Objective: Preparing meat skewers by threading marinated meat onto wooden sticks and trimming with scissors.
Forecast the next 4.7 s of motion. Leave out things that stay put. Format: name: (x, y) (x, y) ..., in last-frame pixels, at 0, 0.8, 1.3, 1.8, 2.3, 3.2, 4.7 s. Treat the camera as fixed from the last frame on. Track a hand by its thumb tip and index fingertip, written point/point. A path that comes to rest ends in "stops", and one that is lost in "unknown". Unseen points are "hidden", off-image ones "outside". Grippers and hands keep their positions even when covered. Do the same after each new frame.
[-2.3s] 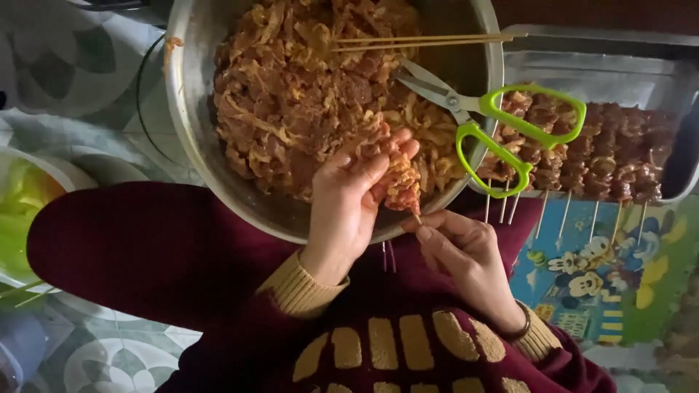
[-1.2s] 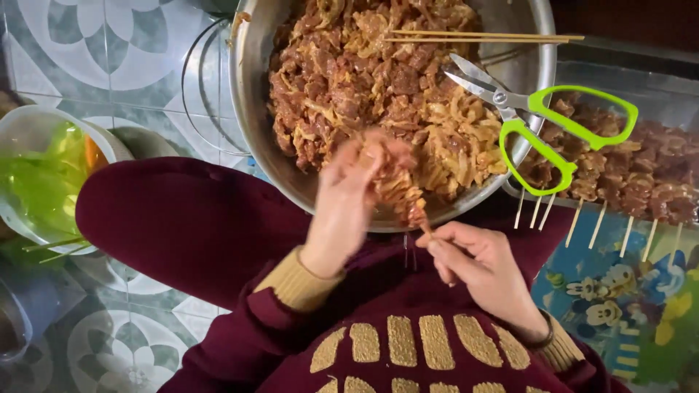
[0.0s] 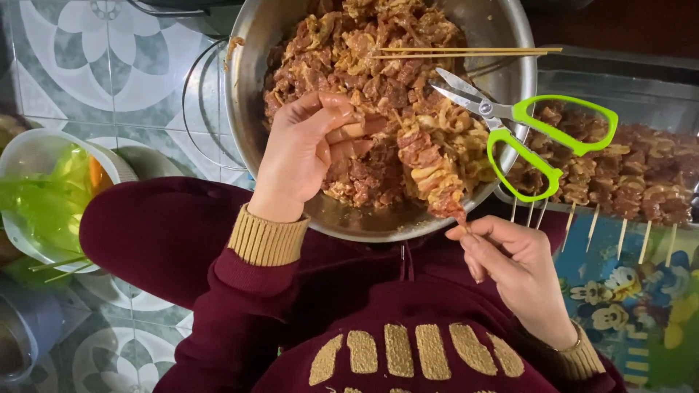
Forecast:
wooden skewer loaded with meat: (429, 170) (419, 173) (417, 173) (419, 168) (409, 185) (421, 173) (424, 171)
left hand: (337, 107)/(338, 104) (368, 127)/(373, 111) (375, 133)/(383, 120) (358, 116)/(373, 101) (357, 103)/(363, 89) (365, 115)/(360, 92) (385, 126)/(391, 108)
right hand: (468, 241)/(448, 239) (456, 242)/(439, 240) (451, 241)/(435, 235) (465, 243)/(444, 238) (462, 253)/(441, 252) (463, 239)/(444, 237) (452, 239)/(440, 233)

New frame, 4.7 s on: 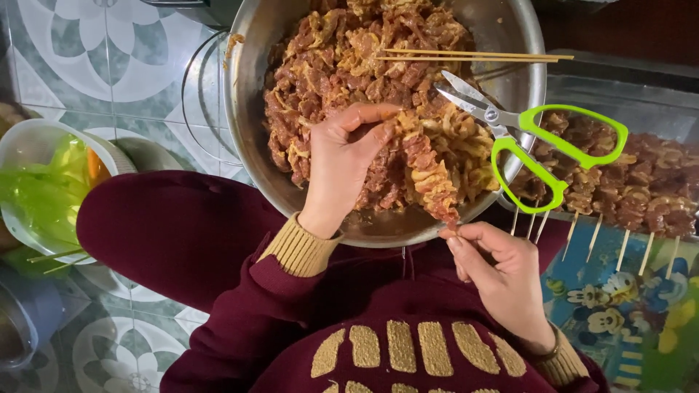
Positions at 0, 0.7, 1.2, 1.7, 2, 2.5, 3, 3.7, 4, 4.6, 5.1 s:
wooden skewer loaded with meat: (428, 175) (426, 174) (424, 156) (430, 161) (437, 167) (442, 171) (433, 162) (488, 148) outside outside outside
left hand: (390, 128)/(397, 110) (383, 119)/(390, 103) (378, 101)/(386, 73) (416, 128)/(419, 91) (424, 139)/(420, 129) (439, 176)/(447, 150) (404, 117)/(404, 87) (495, 207)/(478, 125) (416, 126)/(425, 89) (384, 128)/(393, 110) (570, 239)/(596, 216)
right hand: (454, 244)/(442, 238) (460, 242)/(444, 235) (457, 225)/(436, 221) (453, 233)/(435, 221) (450, 233)/(442, 217) (455, 229)/(445, 218) (456, 232)/(437, 221) (496, 239)/(499, 226) outside outside outside

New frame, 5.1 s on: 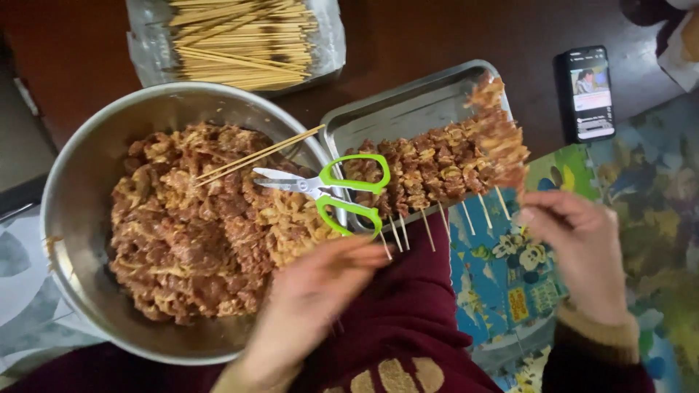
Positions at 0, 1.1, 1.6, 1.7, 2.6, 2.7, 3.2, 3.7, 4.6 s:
wooden skewer loaded with meat: (499, 136) (476, 140) (476, 140) (476, 140) hidden hidden hidden hidden hidden
wooden skewer stick: (261, 152) (261, 152) (261, 152) (237, 171) (303, 282) (308, 283) (305, 279) (293, 297) (290, 296)
reddish slice of marinated meat: hidden hidden hidden hidden hidden hidden hidden (165, 306) (206, 283)
left hand: (360, 275)/(374, 242) (334, 301)/(346, 272) (230, 350)/(225, 337) (189, 335)/(186, 327) (163, 273)/(154, 278) (138, 279)/(139, 283) (180, 318)/(167, 313) (135, 315)/(132, 315) (186, 295)/(199, 282)
right hand: (523, 214)/(518, 199) (529, 164)/(533, 157) (254, 152)/(258, 150) (256, 151)/(255, 149) (325, 324)/(308, 307) (327, 324)/(310, 307) (327, 323)/(311, 307) (308, 348)/(288, 339) (296, 336)/(280, 316)

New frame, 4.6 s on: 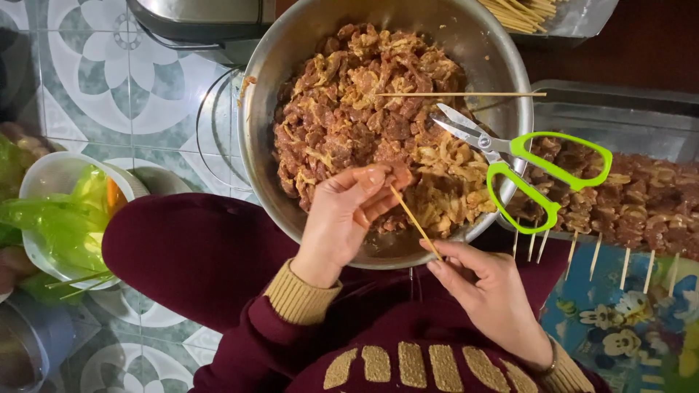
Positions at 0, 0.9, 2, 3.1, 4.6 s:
wooden skewer stick: (422, 231) (428, 216) (440, 228) (425, 228) (432, 232)
reddish slice of marinated meat: (394, 177) (403, 177) (409, 199) (423, 212) (432, 232)
left hand: (375, 177)/(386, 172) (389, 169)/(382, 149) (393, 177)/(400, 156) (412, 208)/(422, 194) (392, 198)/(394, 186)
right hand: (433, 269)/(425, 243) (443, 274)/(429, 249) (480, 279)/(458, 265) (442, 270)/(437, 246) (467, 284)/(449, 269)

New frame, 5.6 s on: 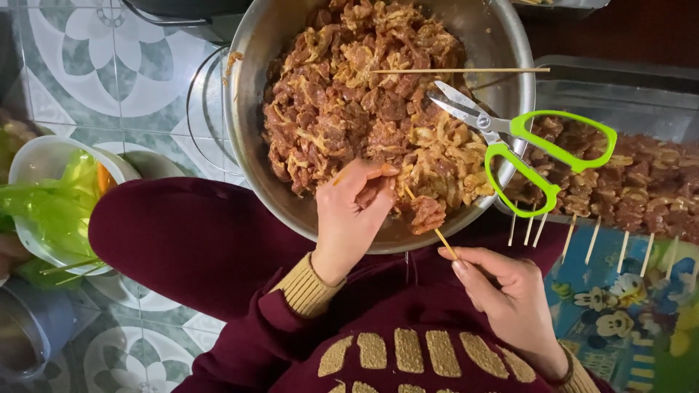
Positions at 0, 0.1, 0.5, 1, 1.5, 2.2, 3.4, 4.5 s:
wooden skewer stick: (429, 219) (427, 220) (426, 205) (420, 199) (426, 205) (410, 203) (417, 200) (417, 205)
small pale piece of fat: (393, 180) (400, 184) (416, 183) (409, 184) (419, 193) (402, 194) (408, 183) (407, 186)
long thin strip of marinated meat: hidden hidden hidden hidden (337, 137) (359, 147) (371, 132) (376, 143)
left hand: (387, 190)/(393, 174) (393, 184)/(399, 173) (409, 196)/(415, 183) (406, 202)/(399, 167) (341, 147)/(341, 133) (348, 137)/(370, 140) (346, 130)/(359, 106) (369, 157)/(377, 135)
right hand: (460, 270)/(443, 257) (456, 267)/(439, 255) (447, 251)/(431, 242) (445, 253)/(431, 242) (458, 265)/(442, 250) (451, 261)/(436, 246) (446, 256)/(431, 240) (446, 259)/(431, 246)

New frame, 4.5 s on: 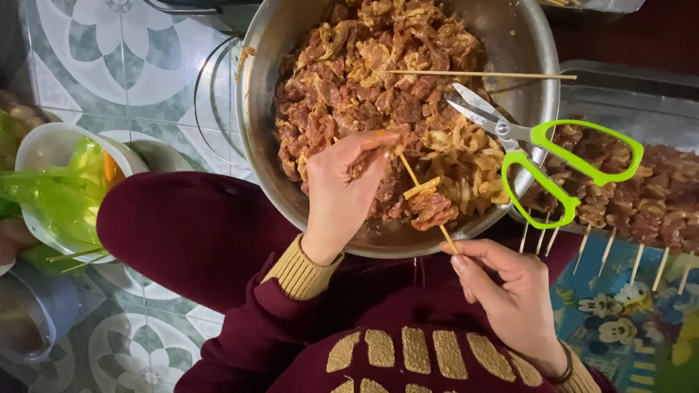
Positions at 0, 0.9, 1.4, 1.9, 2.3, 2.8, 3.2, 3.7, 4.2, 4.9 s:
wooden skewer stick: (430, 207) (444, 203) (447, 206) (438, 204) (440, 203) (438, 209) (445, 214) (445, 208) (435, 203) (442, 200)
reddish slice of marinated meat: (433, 211) (446, 210) (451, 217) (441, 212) (441, 205) (446, 220) (463, 232) (451, 219) (436, 206) (449, 212)
small pale piece of fat: (422, 188) (438, 187) (443, 195) (434, 190) (429, 186) (431, 199) (443, 214) (440, 199) (428, 184) (436, 193)
long thin strip of marinated meat: (393, 143) (400, 133) (400, 137) (403, 145) (413, 161) (402, 177) (411, 171) (414, 161) stops
left hand: (385, 157)/(395, 135) (364, 128)/(377, 101) (378, 130)/(373, 99) (383, 149)/(392, 121) (409, 159)/(424, 155) (378, 141)/(385, 100) (398, 151)/(414, 121) (400, 152)/(393, 123) (399, 151)/(376, 110) (387, 145)/(395, 120)
right hand: (459, 264)/(443, 250) (474, 266)/(457, 249) (481, 272)/(464, 258) (473, 264)/(457, 250) (465, 260)/(451, 246) (488, 268)/(467, 258) (506, 271)/(484, 265) (484, 272)/(464, 257) (462, 263)/(446, 248) (475, 260)/(467, 241)

